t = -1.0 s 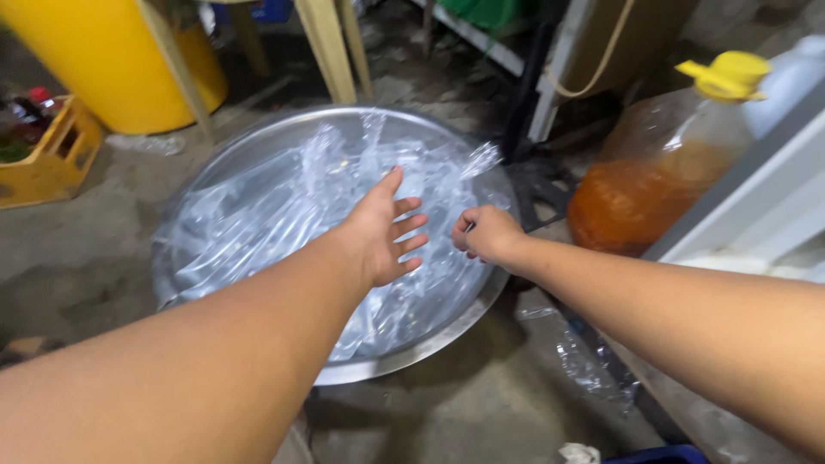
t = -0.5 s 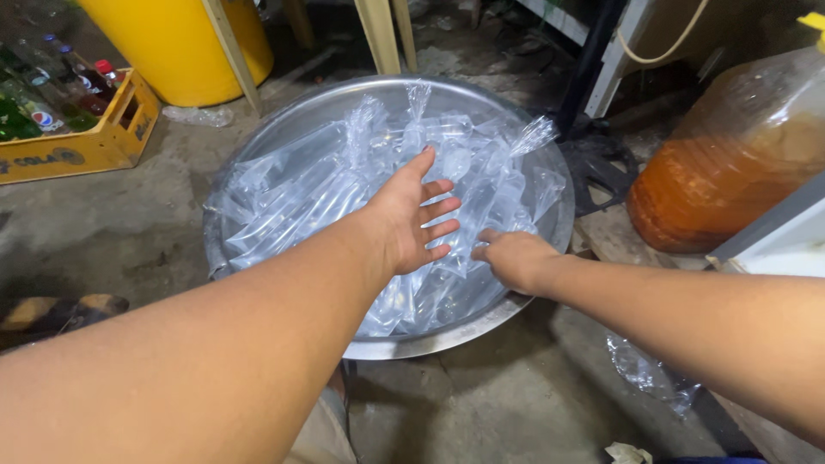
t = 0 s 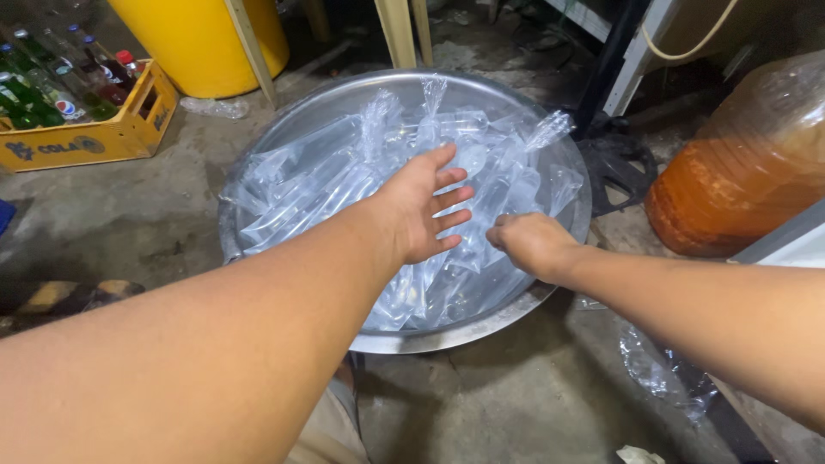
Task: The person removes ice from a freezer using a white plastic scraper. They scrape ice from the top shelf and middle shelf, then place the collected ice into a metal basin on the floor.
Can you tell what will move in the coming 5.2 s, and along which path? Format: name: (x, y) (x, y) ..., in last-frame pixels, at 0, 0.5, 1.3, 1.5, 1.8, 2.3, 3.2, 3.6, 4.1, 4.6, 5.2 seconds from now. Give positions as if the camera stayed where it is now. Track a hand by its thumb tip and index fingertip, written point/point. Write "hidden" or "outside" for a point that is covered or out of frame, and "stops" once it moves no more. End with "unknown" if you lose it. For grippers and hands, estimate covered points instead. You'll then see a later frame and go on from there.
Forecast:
clear water-filled plastic tube bag: (507, 188) (536, 188) (631, 144) (722, 138) outside hidden hidden hidden hidden outside hidden
left hand: (450, 150)/(467, 173) (475, 170)/(472, 161) (663, 95)/(634, 87) (764, 14)/(712, 52) outside outside unknown
right hand: (510, 244)/(503, 247) (551, 150)/(552, 145) (744, 11)/(703, 19) (662, 216)/(626, 170) outside/(821, 144) outside unknown

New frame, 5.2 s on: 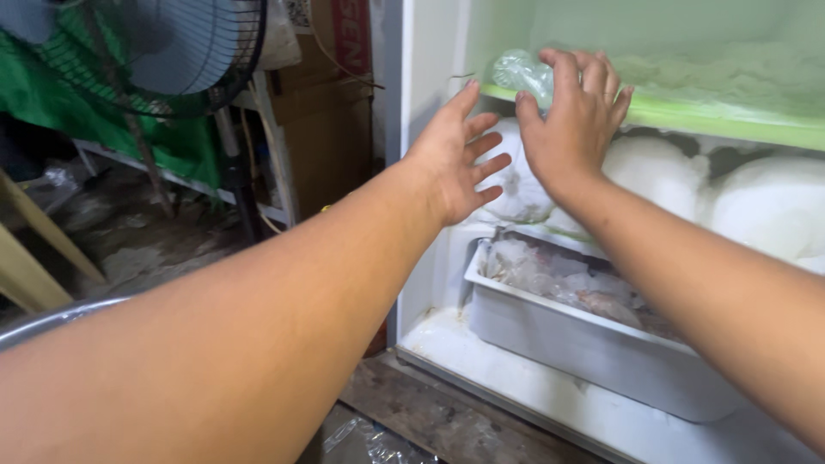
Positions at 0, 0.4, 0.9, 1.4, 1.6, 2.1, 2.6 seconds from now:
left hand: (470, 84)/(492, 119) (363, 144)/(398, 167) (214, 249)/(262, 261) (18, 355)/(118, 358) outside/(77, 398) outside/(30, 448) outside/(13, 453)
right hand: (523, 100)/(546, 59) (423, 142)/(417, 111) (249, 272)/(245, 258) (152, 371)/(154, 370) (127, 421)/(131, 420) outside outside

